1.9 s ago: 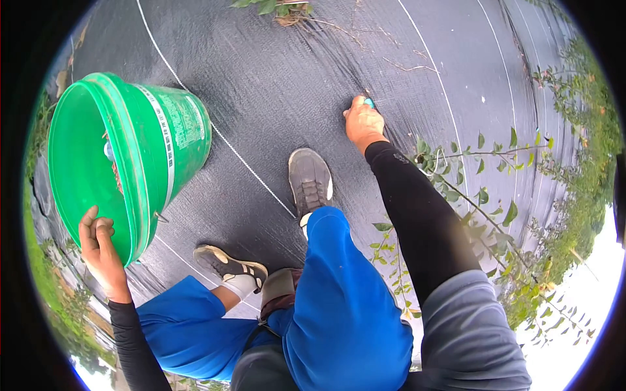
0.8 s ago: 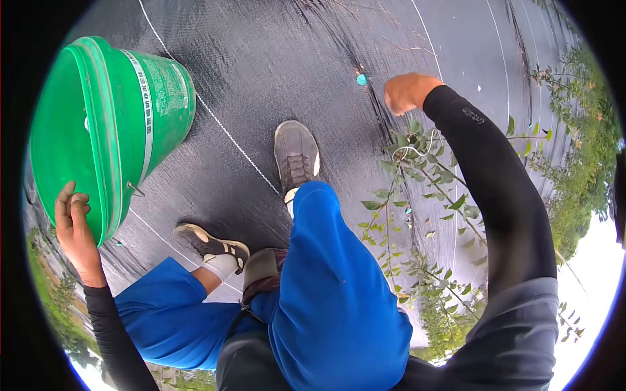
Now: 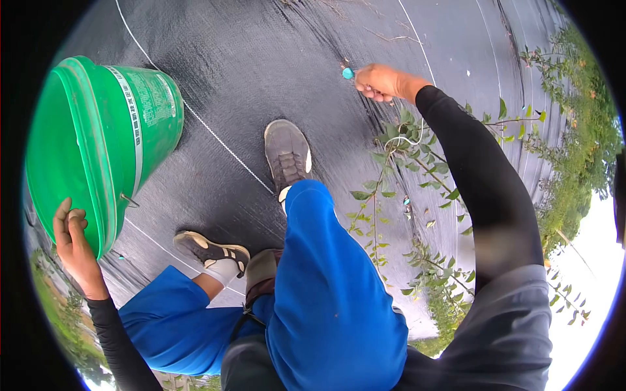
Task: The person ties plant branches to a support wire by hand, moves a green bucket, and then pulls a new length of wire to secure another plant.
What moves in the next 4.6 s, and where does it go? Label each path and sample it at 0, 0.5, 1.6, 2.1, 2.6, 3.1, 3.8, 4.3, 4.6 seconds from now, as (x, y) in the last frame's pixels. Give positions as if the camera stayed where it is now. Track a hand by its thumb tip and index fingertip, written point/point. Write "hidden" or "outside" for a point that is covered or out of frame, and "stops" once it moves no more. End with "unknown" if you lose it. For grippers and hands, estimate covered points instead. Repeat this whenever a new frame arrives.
bent white wire: (406, 141) hidden (361, 131) (462, 106) hidden hidden hidden (456, 88) (456, 88)
left hand: (70, 216)/(68, 199) (71, 213)/(69, 197) (71, 214)/(69, 199) (70, 215)/(67, 199) (68, 208)/(65, 193) (58, 197)/(50, 183) (98, 313)/(81, 301) (84, 314)/(65, 300) (94, 337)/(71, 322)
right hand: (359, 84)/(366, 90) (399, 134)/(407, 128) (331, 110)/(335, 111) (494, 100)/(493, 96) (488, 87)/(474, 76) (424, 192)/(418, 190) (454, 133)/(446, 132) (422, 160)/(420, 160) (420, 177)/(413, 177)

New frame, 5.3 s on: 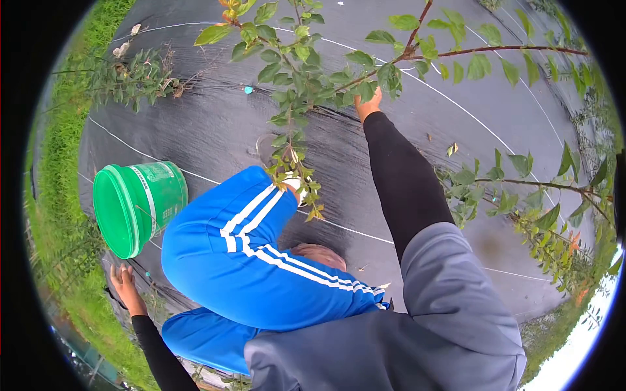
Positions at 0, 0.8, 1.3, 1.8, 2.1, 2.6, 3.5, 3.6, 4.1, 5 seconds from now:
bent white wire: (302, 28) (302, 28) (302, 28) (302, 28) (292, 33) (236, 164) (380, 142) (389, 118) (344, 11) (220, 69)
left hand: (120, 269)/(113, 265) (115, 204)/(110, 200) (115, 202)/(114, 199) (114, 202)/(114, 196) (115, 201)/(114, 194) (115, 208)/(110, 201) (121, 237)/(112, 222) (120, 231)/(113, 219) (147, 123)/(149, 115) (207, 44)/(212, 41)
right hand: (357, 86)/(358, 88) (326, 71)/(324, 75) (366, 111)/(363, 114) (255, 48)/(270, 46) (284, 43)/(286, 50) (231, 170)/(239, 169) (394, 134)/(384, 138) (403, 109)/(393, 114) (344, 18)/(343, 26) (272, 14)/(271, 18)

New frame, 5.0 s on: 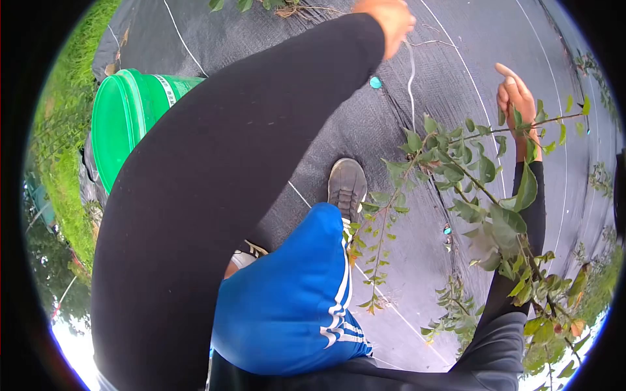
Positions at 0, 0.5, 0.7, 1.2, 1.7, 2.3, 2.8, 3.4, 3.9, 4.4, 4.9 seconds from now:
bent white wire: (412, 78) (308, 206) (310, 209) (145, 279) (106, 354) (129, 360) (126, 355) outside outside stops
left hand: (413, 17)/(416, 15) (259, 205)/(262, 195) (270, 213)/(273, 202) (121, 267)/(115, 249) (116, 355)/(109, 349) outside (164, 388)/(159, 383) outside (184, 381)/(175, 381) (172, 377)/(168, 378) (155, 370)/(155, 369)
right hand: (506, 83)/(496, 76) (453, 244)/(449, 239) (417, 278)/(412, 275) (406, 308)/(402, 304) outside (62, 250)/(65, 245) unknown

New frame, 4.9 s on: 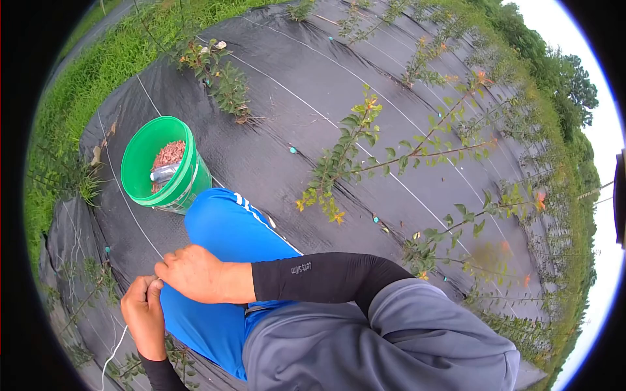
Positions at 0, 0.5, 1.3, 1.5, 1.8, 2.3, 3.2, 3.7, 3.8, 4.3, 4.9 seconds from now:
bent white wire: (123, 334) (130, 328) (146, 336) (152, 336) (152, 334) (146, 297) (192, 291) (192, 299) (192, 297) (174, 280) (158, 278)
left hand: (154, 281)/(153, 286) (163, 281)/(159, 284) (162, 294)/(159, 296) (167, 304)/(164, 307) (155, 313)/(155, 314) (144, 326)/(131, 319) (152, 358)/(147, 356) (162, 371)/(161, 367) (169, 370)/(165, 365) (176, 369)/(164, 363) (143, 379)/(137, 374)
right hand: (176, 279)/(173, 272) (180, 272)/(178, 267) (174, 285)/(183, 276) (186, 294)/(188, 284) (186, 289)/(165, 288) (195, 247)/(182, 249) (234, 203)/(221, 203) (217, 188)/(217, 187) (212, 182)/(211, 183) (195, 147)/(192, 145) (191, 136)/(195, 128)

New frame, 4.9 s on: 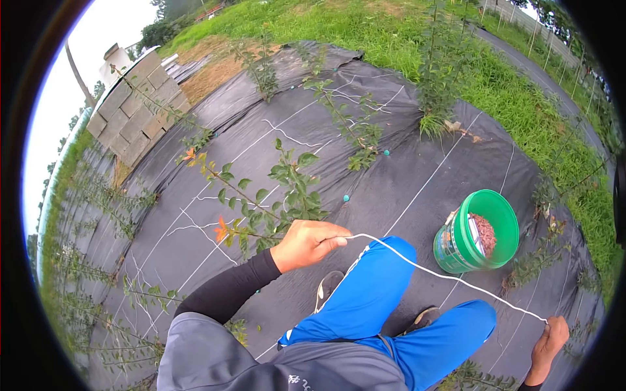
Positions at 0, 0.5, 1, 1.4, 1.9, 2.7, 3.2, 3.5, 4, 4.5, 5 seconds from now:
bent white wire: (435, 274) (430, 283) (378, 220) (134, 212) (201, 240) stops
left hand: (338, 239)/(345, 234) (321, 244)/(322, 232) (227, 221)/(220, 210) (168, 246)/(176, 243) (277, 266)/(276, 264) (293, 240)/(295, 231) (290, 236)/(290, 234) (295, 259)/(296, 263) (294, 236)/(297, 236) (298, 236)/(299, 238) (293, 243)/(295, 246)
right hand: (546, 324)/(548, 323) (555, 328)/(555, 328) (579, 268)/(585, 253) (544, 225)/(566, 185) (504, 292)/(514, 274) (515, 308)/(506, 313) (517, 327)/(508, 328) (502, 321)/(498, 316) (507, 322)/(503, 319) unknown

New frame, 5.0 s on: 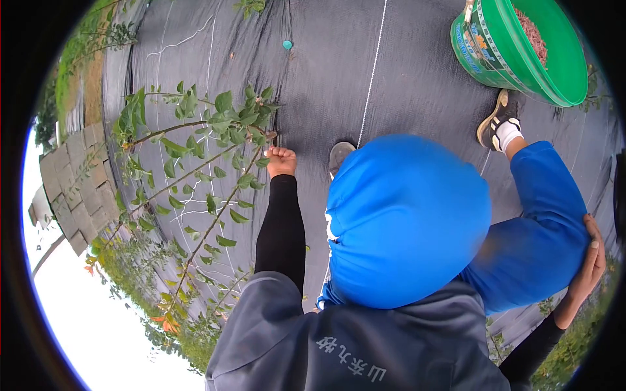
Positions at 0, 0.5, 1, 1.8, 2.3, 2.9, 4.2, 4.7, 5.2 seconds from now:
left hand: (267, 147)/(271, 151) (286, 99)/(291, 103) (264, 107)/(255, 95) (268, 81)/(255, 79) (271, 65)/(269, 70) (255, 93)/(260, 94) unknown
right hand: (594, 240)/(589, 221) (593, 239)/(588, 220) (594, 254)/(591, 231) (599, 250)/(595, 224) (603, 238)/(596, 216) (593, 265)/(589, 257) unknown

